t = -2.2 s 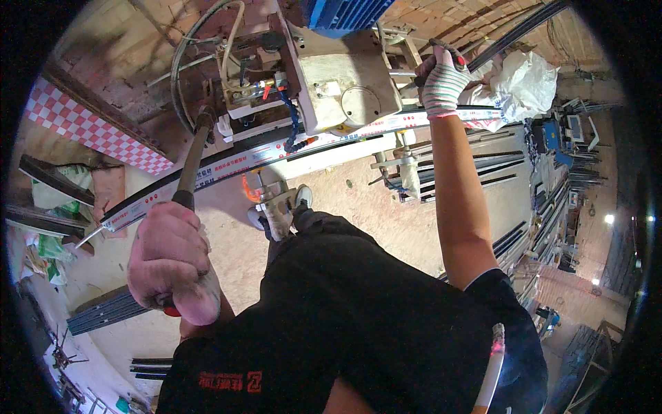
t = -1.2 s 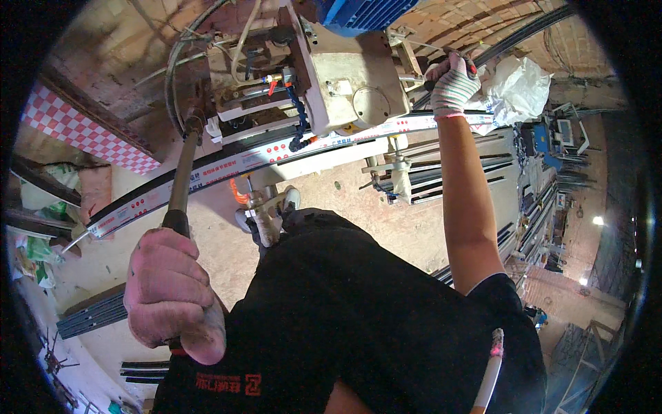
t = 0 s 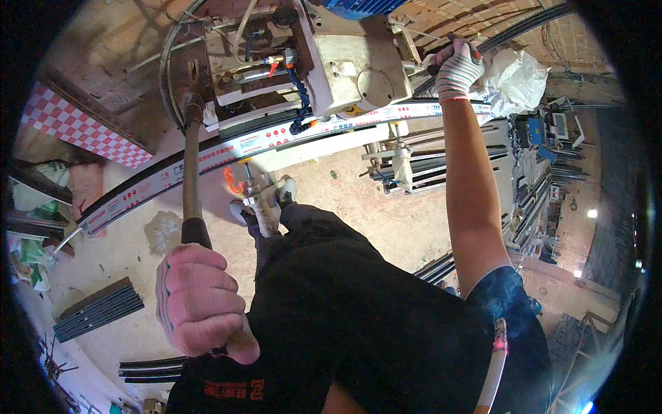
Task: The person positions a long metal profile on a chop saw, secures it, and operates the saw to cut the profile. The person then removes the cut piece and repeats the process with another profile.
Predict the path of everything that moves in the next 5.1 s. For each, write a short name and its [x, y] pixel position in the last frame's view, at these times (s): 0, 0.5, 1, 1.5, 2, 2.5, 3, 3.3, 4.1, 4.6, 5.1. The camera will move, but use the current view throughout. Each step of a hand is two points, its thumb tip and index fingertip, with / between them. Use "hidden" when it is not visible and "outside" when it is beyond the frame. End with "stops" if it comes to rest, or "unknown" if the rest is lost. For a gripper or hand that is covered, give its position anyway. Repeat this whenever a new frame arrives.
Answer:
long metal lever with black grip: [191, 180] [192, 176] [194, 175] [191, 172] [191, 168] [191, 162] [191, 166] [189, 165] [191, 160] [193, 164] [194, 159]
left hand: [257, 342]/[236, 321] [230, 331]/[215, 311] [237, 351]/[210, 309] [236, 347]/[211, 311] [245, 359]/[213, 311] [263, 363]/[227, 318] [262, 360]/[223, 321] [258, 357]/[216, 319] [270, 361]/[227, 322] [259, 357]/[226, 327] [255, 358]/[216, 321]

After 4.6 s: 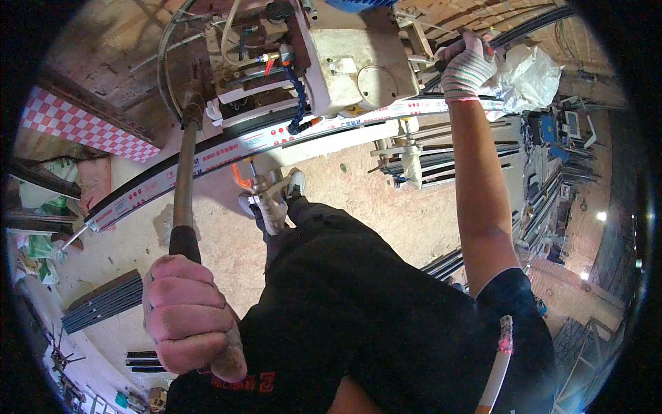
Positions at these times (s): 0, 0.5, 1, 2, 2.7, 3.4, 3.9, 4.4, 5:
left hand: [250, 368]/[220, 339] [247, 369]/[211, 333] [261, 375]/[226, 340] [248, 364]/[222, 335] [213, 348]/[220, 324] [234, 344]/[214, 324] [251, 369]/[216, 335] [240, 360]/[226, 345] [241, 362]/[227, 343]

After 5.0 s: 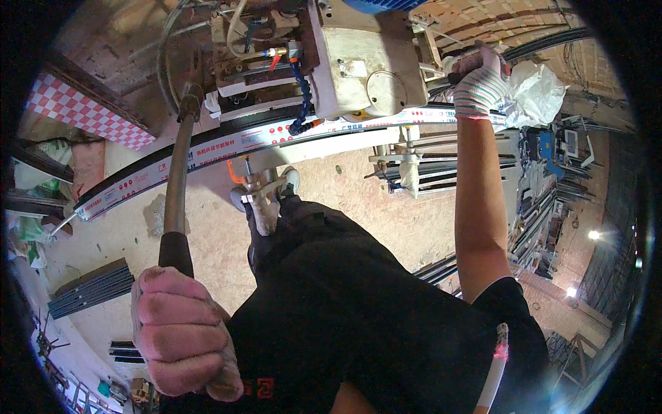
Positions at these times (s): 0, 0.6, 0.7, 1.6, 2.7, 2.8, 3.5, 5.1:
long metal lever with black grip: [177, 184] [182, 188] [184, 190] [183, 191] [189, 195] [189, 196] [183, 197] [202, 202]
left hand: [233, 382]/[217, 361] [254, 379]/[228, 356] [250, 373]/[230, 356] [259, 346]/[233, 341] [273, 367]/[247, 352] [274, 372]/[246, 351] [250, 359]/[239, 348] [200, 324]/[202, 325]

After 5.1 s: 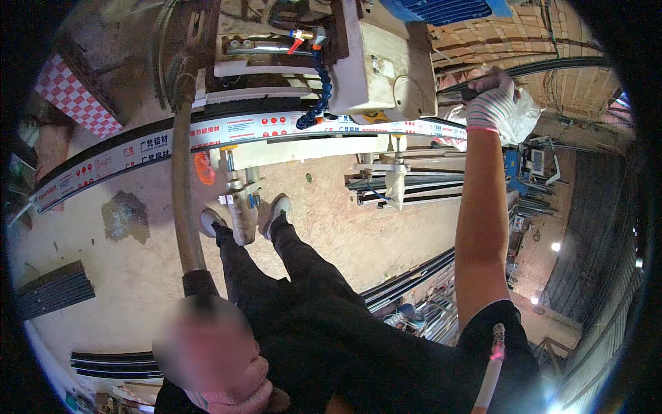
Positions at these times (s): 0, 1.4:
long metal lever with black grip: [182, 197] [213, 240]
beige cutting machine head with blue motor and handle: [389, 61] [375, 61]
left hand: [186, 368]/[185, 365] [235, 321]/[236, 331]
right hand: [502, 70]/[492, 77] [469, 55]/[464, 59]

